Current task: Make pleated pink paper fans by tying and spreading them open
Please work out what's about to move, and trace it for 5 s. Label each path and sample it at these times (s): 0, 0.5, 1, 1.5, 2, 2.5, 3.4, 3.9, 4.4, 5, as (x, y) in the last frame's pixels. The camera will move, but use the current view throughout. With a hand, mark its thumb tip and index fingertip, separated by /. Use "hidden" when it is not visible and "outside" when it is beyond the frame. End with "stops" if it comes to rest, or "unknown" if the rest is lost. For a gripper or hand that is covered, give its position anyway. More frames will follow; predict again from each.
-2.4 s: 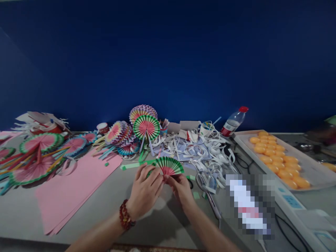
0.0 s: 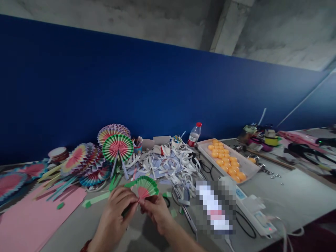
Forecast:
pink pleated paper fan with green edge: (143, 192) (130, 189) (131, 191) (126, 188) (113, 183) (112, 181) (114, 182) (119, 184) (121, 185) (128, 188)
white card wound with red thread: (164, 150) (164, 150) (162, 146) (161, 142) (149, 176) (152, 169) (139, 172) stops
left hand: (135, 200)/(138, 204) (125, 200)/(125, 201) (124, 200)/(127, 202) (122, 200)/(123, 200) (109, 193)/(110, 194) (109, 193)/(109, 193) (112, 193)/(112, 194) (116, 194)/(116, 197) (117, 196)/(118, 197) (124, 199)/(124, 203)
right hand: (139, 202)/(140, 200) (172, 153)/(172, 152) unknown

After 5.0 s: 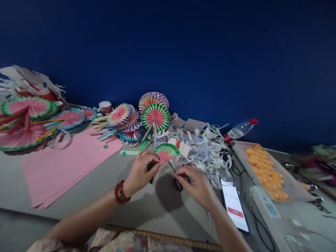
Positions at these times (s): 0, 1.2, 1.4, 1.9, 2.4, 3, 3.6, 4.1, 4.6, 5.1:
pink pleated paper fan with green edge: (164, 155) (169, 164) (168, 163) (168, 155) (169, 162) (181, 185) (186, 183) (182, 186) (184, 186) (187, 191)
left hand: (160, 163)/(159, 166) (170, 164)/(167, 168) (169, 163)/(166, 167) (162, 162)/(163, 164) (164, 167)/(165, 171) (169, 181)/(173, 188) (178, 186)/(174, 188) (176, 189)/(172, 192) (177, 189)/(174, 192) (172, 190)/(176, 198)
right hand: (178, 175)/(177, 178) (180, 170)/(178, 172) (184, 167)/(182, 170) (184, 171)/(183, 173) (184, 168)/(183, 171) (176, 163)/(175, 165) (174, 161)/(172, 160) (175, 163)/(173, 161) (172, 160)/(171, 159) (169, 171)/(170, 169)

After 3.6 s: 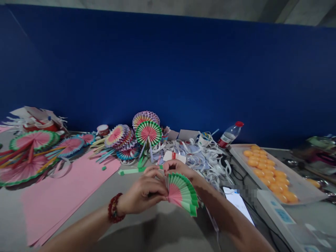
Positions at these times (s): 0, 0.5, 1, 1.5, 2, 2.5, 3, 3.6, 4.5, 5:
pink pleated paper fan with green edge: (177, 194) (177, 199) (176, 198) (177, 203) (178, 208) (160, 174) (156, 162) (158, 169) (177, 220) (163, 176)
left hand: (168, 198)/(167, 201) (171, 202)/(168, 207) (170, 202)/(167, 206) (163, 203)/(168, 211) (164, 207)/(168, 211) (151, 180)/(154, 184) (149, 169)/(150, 172) (152, 175)/(153, 180) (163, 217)/(167, 222) (153, 182)/(156, 184)
right hand: (166, 173)/(167, 173) (165, 175)/(164, 173) (163, 173)/(164, 172) (163, 184)/(165, 183) unknown

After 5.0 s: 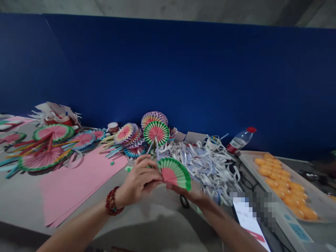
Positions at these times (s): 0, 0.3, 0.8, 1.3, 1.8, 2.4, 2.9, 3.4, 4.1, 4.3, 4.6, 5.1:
pink pleated paper fan with green edge: (171, 174) (167, 166) (165, 165) (166, 175) (182, 217) (178, 190) (166, 169) (167, 178) (182, 214) (182, 211) (182, 210) (170, 181)
left hand: (161, 178)/(164, 181) (160, 173)/(160, 174) (158, 171)/(159, 173) (162, 182)/(162, 187) (169, 210)/(173, 216) (165, 191)/(169, 196) (159, 174)/(161, 176) (164, 185)/(163, 190) (168, 206)/(172, 213) (169, 207)/(172, 210) (168, 210)/(174, 214) (161, 184)/(164, 187)
right hand: (168, 185)/(167, 187) (163, 187)/(164, 191) (170, 192)/(170, 197) (177, 192)/(175, 194) (173, 187)/(173, 185) unknown

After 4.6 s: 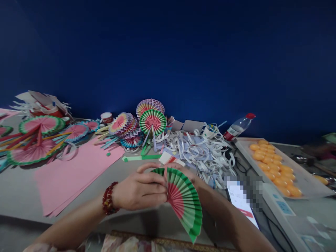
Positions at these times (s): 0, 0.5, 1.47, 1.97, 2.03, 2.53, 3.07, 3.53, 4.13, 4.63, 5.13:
pink pleated paper fan with green edge: (178, 198) (167, 170) (170, 184) (178, 197) (179, 197) (181, 208) (166, 166) (158, 164) (156, 170) (156, 175) (155, 177)
left hand: (164, 199)/(171, 202) (158, 173)/(160, 176) (162, 183)/(163, 187) (167, 195)/(166, 199) (167, 196)/(166, 201) (169, 208)/(170, 210) (154, 174)/(159, 176) (155, 166)/(155, 169) (154, 170)/(153, 171) (155, 176)/(153, 175) (154, 176)/(152, 177)

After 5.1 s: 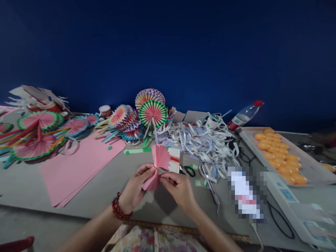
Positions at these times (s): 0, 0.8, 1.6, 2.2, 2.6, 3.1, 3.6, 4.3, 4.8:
pink pleated paper fan with green edge: (157, 169) (156, 186) (153, 185) (154, 184) (153, 181) (152, 181) (151, 181) (152, 184) (154, 181)
left hand: (155, 168)/(154, 169) (158, 180)/(158, 184) (157, 177)/(156, 179) (158, 174)/(156, 175) (155, 171)/(153, 173) stops
right hand: (162, 178)/(159, 182) (165, 178)/(166, 181) (163, 173)/(158, 173) (159, 167)/(155, 167) (160, 178)/(157, 178) (159, 176)/(154, 176) (157, 178)/(154, 177) (154, 179)/(155, 179) (159, 177)/(159, 181)

